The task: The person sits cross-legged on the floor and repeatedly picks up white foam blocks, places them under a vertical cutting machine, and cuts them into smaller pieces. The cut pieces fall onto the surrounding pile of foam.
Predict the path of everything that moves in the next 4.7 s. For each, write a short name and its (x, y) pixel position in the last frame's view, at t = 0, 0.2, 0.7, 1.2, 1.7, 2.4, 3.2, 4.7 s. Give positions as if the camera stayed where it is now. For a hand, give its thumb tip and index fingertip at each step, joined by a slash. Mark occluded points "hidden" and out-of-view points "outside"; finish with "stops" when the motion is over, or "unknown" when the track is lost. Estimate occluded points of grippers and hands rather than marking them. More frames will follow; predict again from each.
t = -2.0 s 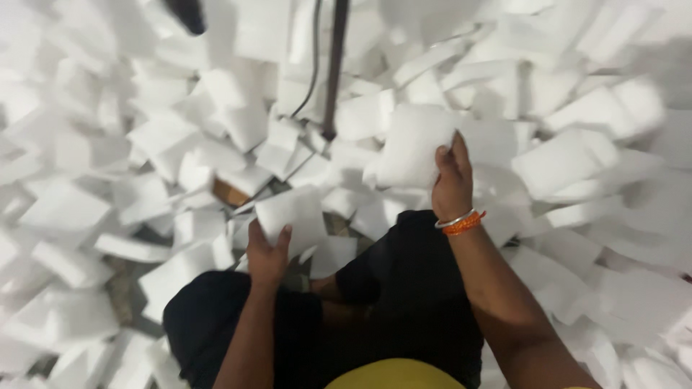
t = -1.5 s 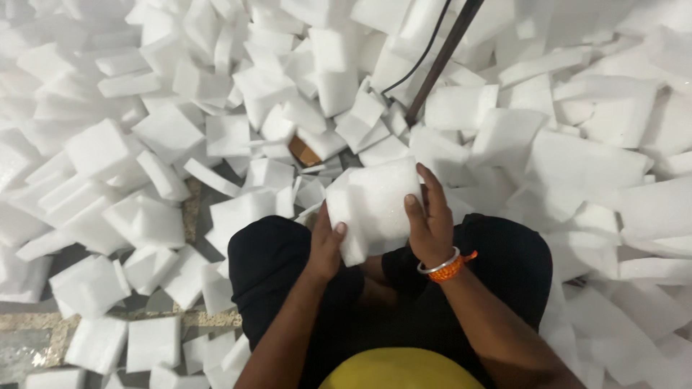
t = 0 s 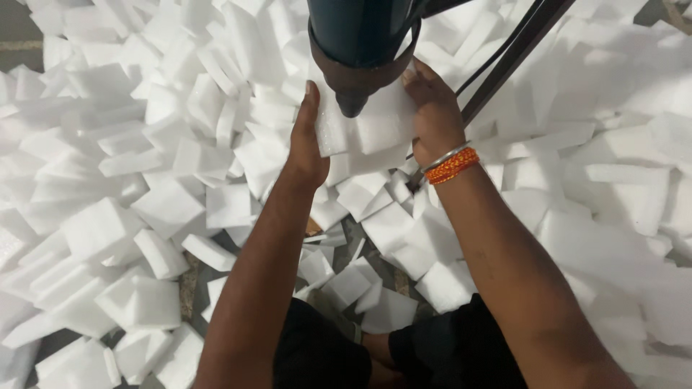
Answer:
white foam square: (333, 130) (333, 128) (340, 190) (363, 256) (347, 292) (355, 236) (346, 111) (378, 260)
white foam corner block: (386, 124) (385, 127) (382, 176) (403, 238) (405, 286) (399, 228) (395, 97) (422, 254)
left hand: (306, 88)/(340, 80) (298, 96)/(332, 78) (323, 174)/(318, 140) (368, 276)/(335, 220) (378, 321)/(327, 242) (364, 256)/(337, 208) (324, 79)/(331, 78) (391, 295)/(359, 227)
right hand: (407, 77)/(401, 58) (405, 81)/(403, 60) (398, 160)/(409, 129) (425, 220)/(424, 197) (423, 325)/(433, 240) (410, 239)/(423, 202) (407, 72)/(412, 41) (470, 246)/(458, 214)

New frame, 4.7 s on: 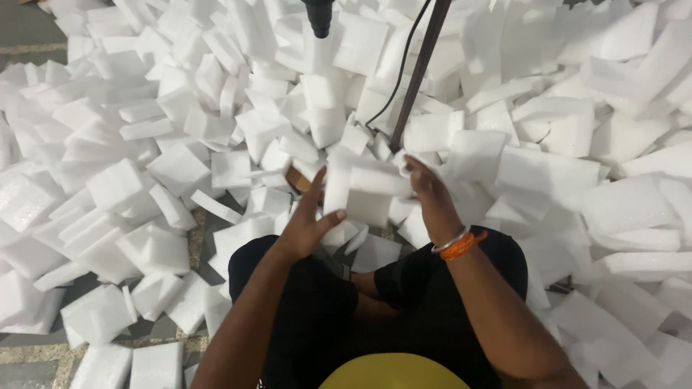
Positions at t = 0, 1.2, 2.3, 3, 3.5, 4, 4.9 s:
white foam square: (337, 192) (305, 67) (277, 214) hidden hidden hidden hidden
white foam corner block: (377, 189) (350, 65) (325, 200) hidden hidden hidden hidden
white foam square: hidden hidden hidden hidden hidden (331, 231) (347, 216)
left hand: (346, 216)/(323, 169) (287, 40)/(285, 40) (274, 224)/(251, 206) (56, 279)/(35, 267) (314, 227)/(302, 207) (362, 250)/(357, 230) (348, 227)/(344, 216)
right hand: (414, 174)/(409, 155) (365, 47)/(362, 39) (348, 199)/(357, 164) (388, 174)/(382, 173) (416, 214)/(416, 204) (409, 194)/(424, 164) (491, 151)/(504, 137)

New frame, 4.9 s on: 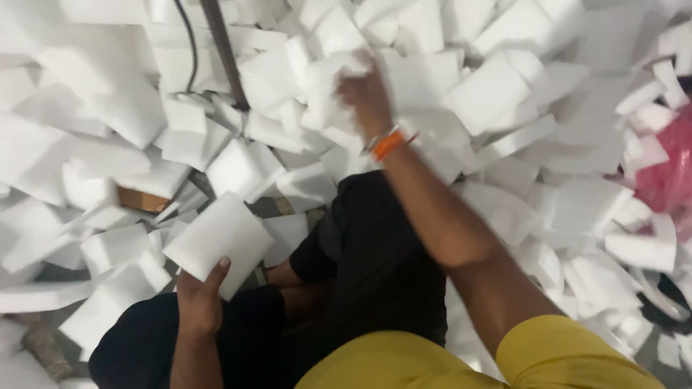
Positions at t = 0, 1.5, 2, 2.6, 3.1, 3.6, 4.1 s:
white foam square: (220, 244) (219, 305) (214, 282) (128, 156) outside (39, 100) (156, 185)
white foam corner block: (333, 86) (275, 268) (269, 260) (174, 120) outside (92, 55) (197, 153)
left hand: (228, 259)/(218, 242) (230, 340)/(190, 262) (222, 295)/(190, 244) (90, 143)/(114, 125) outside outside (124, 183)/(105, 158)
right hand: (347, 83)/(355, 59) (301, 277)/(289, 216) (289, 267)/(285, 212) (185, 104)/(172, 84) outside (95, 38)/outside (205, 140)/(192, 110)

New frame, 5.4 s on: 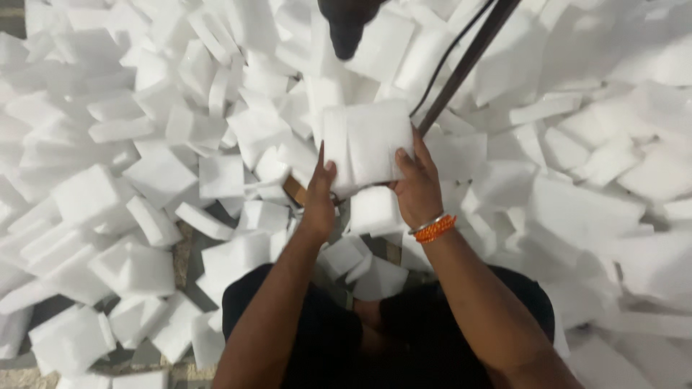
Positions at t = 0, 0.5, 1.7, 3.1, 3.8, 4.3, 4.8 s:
white foam square: (336, 149) (333, 76) (351, 257) (333, 52) (318, 250) outside hidden
white foam corner block: (382, 143) (390, 57) (399, 238) (392, 73) (367, 234) outside hidden
left hand: (330, 160)/(327, 139) (307, 56)/(323, 54) (368, 294)/(332, 223) (301, 7)/outside (335, 273)/(301, 196) outside outside/(89, 384)
right hand: (400, 148)/(401, 121) (410, 39)/(415, 3) (438, 241)/(426, 210) (404, 25)/(407, 11) (381, 209)/(384, 180) outside/(323, 388) outside

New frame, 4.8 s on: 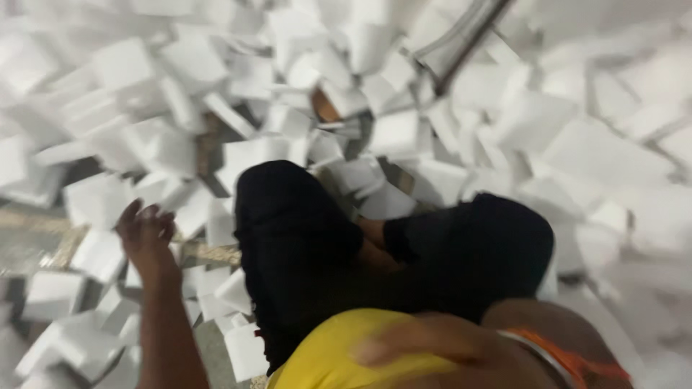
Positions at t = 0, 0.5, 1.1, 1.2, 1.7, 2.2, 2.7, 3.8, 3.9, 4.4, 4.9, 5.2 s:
large L-shaped foam piece: outside outside outside outside outside (393, 66) (398, 145) (622, 88) stops
white foam block: hidden hidden hidden hidden hidden hidden hidden (410, 166) (425, 159) (493, 133) (463, 136) (443, 147)
white foam square: hidden hidden hidden hidden hidden hidden (433, 97) (433, 97) (433, 97) (433, 97) (411, 92) (394, 127)
left hand: (148, 222)/(135, 210) (321, 142)/(319, 128) (361, 73)/(356, 48) (375, 44)/(374, 10) (378, 12)/outside (358, 145)/(357, 137) (370, 180)/(359, 170) (399, 196)/(390, 147) (399, 192)/(395, 143) (405, 147)/(392, 112) (378, 122)/(372, 104) (363, 147)/(364, 124)
right hand: (343, 243)/(327, 199) (368, 219)/(356, 174) (407, 170)/(407, 149) (408, 169)/(408, 149) (406, 171)/(405, 155) (418, 157)/(418, 147) (431, 160)/(443, 134) (419, 191)/(432, 160) (437, 183)/(447, 156) (489, 155)/(505, 143) (471, 155)/(482, 136) (447, 165)/(460, 133)

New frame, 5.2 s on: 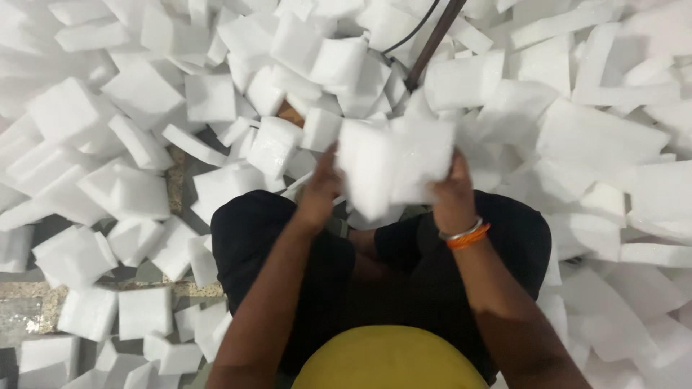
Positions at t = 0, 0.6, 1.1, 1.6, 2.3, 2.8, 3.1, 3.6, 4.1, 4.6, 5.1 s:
white foam block: (422, 160) (395, 181) (395, 176) (386, 106) outside (395, 40) (394, 95) (398, 104) (398, 96) outside outside
white foam square: (364, 168) (350, 185) (353, 169) (340, 86) outside (357, 33) (365, 105) (384, 123) (345, 93) outside outside
left hand: (337, 171)/(335, 143) (358, 190)/(344, 155) (363, 184)/(342, 147) (332, 100)/(341, 98) outside (336, 40)/(331, 12) (340, 96)/(332, 65) (323, 147)/(333, 132) (309, 111)/(344, 100) outside outside
right hand: (428, 181)/(438, 141) (405, 189)/(426, 154) (404, 186)/(424, 149) (401, 103)/(400, 83) outside (406, 35)/(409, 5) (404, 91)/(404, 68) (396, 156)/(419, 121) (366, 159)/(366, 134) outside outside

